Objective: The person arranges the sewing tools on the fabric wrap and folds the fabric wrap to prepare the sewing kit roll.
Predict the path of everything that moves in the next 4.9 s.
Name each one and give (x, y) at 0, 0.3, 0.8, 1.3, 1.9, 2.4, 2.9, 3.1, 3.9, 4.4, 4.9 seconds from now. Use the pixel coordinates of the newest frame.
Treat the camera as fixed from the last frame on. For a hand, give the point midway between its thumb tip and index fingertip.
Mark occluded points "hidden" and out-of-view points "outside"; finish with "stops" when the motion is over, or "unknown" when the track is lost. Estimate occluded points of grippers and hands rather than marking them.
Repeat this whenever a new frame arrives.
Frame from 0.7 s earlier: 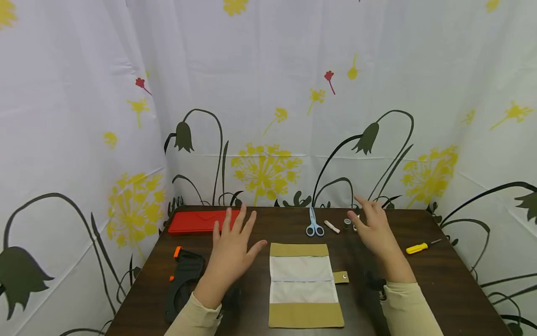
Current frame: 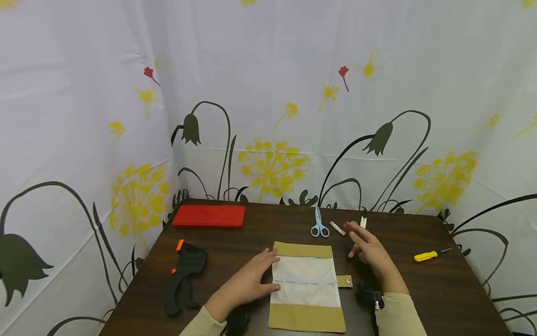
small pink-white stick tool: (337, 229) (337, 229) (343, 236) (344, 242) (344, 245) (349, 242) (359, 239) (356, 235) (305, 245) (285, 254) (284, 256)
right hand: (336, 227) (334, 232) (336, 234) (335, 242) (333, 243) (336, 239) (346, 234) (346, 230) (294, 243) (277, 252) (276, 252)

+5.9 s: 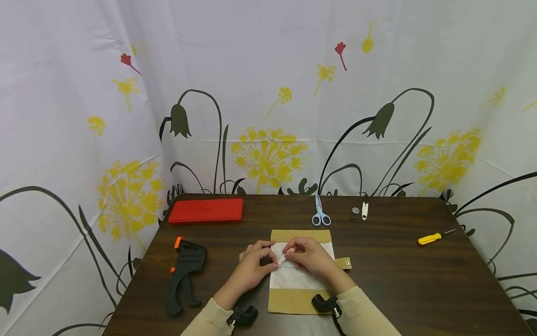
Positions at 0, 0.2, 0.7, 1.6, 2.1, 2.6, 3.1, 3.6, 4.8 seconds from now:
small pink-white stick tool: (284, 257) (284, 257) (284, 258) (282, 257) (280, 260) (277, 266) (277, 263) stops
right hand: (273, 252) (273, 253) (272, 255) (273, 252) (273, 251) (270, 253) (273, 248) (320, 221) (341, 211)

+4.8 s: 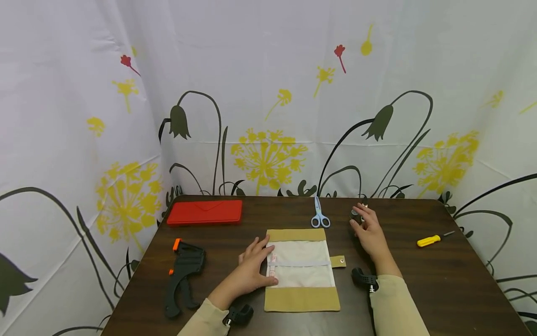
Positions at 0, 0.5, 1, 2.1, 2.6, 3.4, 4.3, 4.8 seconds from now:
dark green thread spool: (355, 215) (357, 221) (356, 224) (347, 214) (314, 224) (289, 246) (287, 258) (288, 259)
right hand: (340, 213) (339, 218) (340, 220) (337, 211) (306, 221) (278, 244) (277, 255) (277, 258)

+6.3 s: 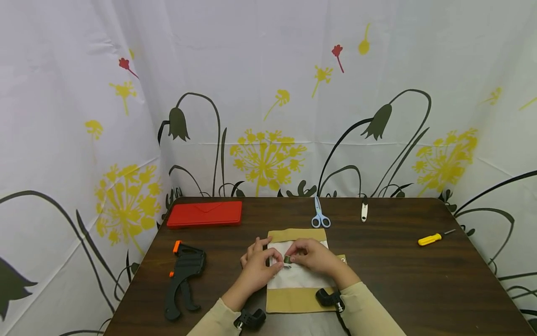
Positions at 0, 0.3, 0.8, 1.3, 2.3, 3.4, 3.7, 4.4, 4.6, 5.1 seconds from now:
white thread snips with black cap: (364, 210) (364, 210) (364, 210) (364, 210) (364, 210) (377, 224) (376, 218) (328, 222) (313, 231) (305, 240)
right hand: (277, 256) (277, 258) (279, 257) (285, 243) (351, 218) (366, 224) (366, 219) (319, 218) (304, 225) (295, 231)

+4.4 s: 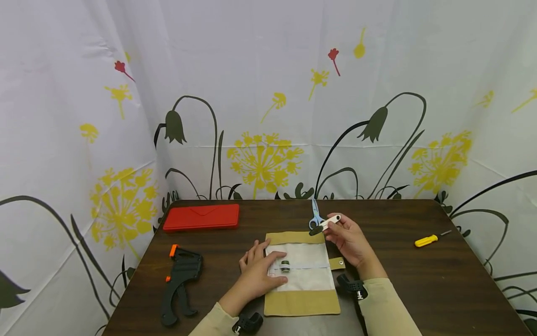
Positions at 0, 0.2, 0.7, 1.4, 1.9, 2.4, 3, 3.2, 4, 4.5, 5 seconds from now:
white thread snips with black cap: (326, 225) (311, 234) (303, 243) (302, 246) (298, 253) (296, 257) (295, 261) (295, 262) (296, 266) stops
right hand: (316, 220) (301, 228) (293, 234) (291, 233) (290, 237) (287, 241) (285, 246) (284, 248) (285, 247) (296, 233) (318, 224)

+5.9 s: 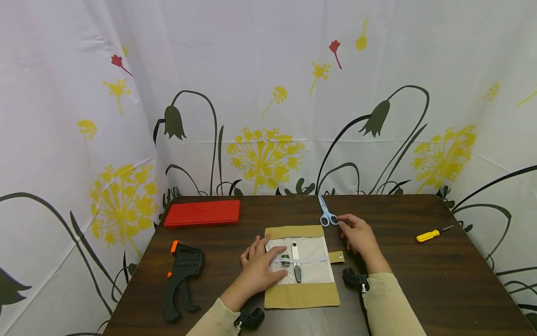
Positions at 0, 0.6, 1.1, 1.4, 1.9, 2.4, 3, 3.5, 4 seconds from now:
light blue scissors: (326, 213) (348, 220) (354, 216) (361, 208) (358, 210) (339, 222) (313, 236) stops
right hand: (327, 220) (346, 221) (351, 217) (361, 209) (358, 205) (335, 210) (307, 220) stops

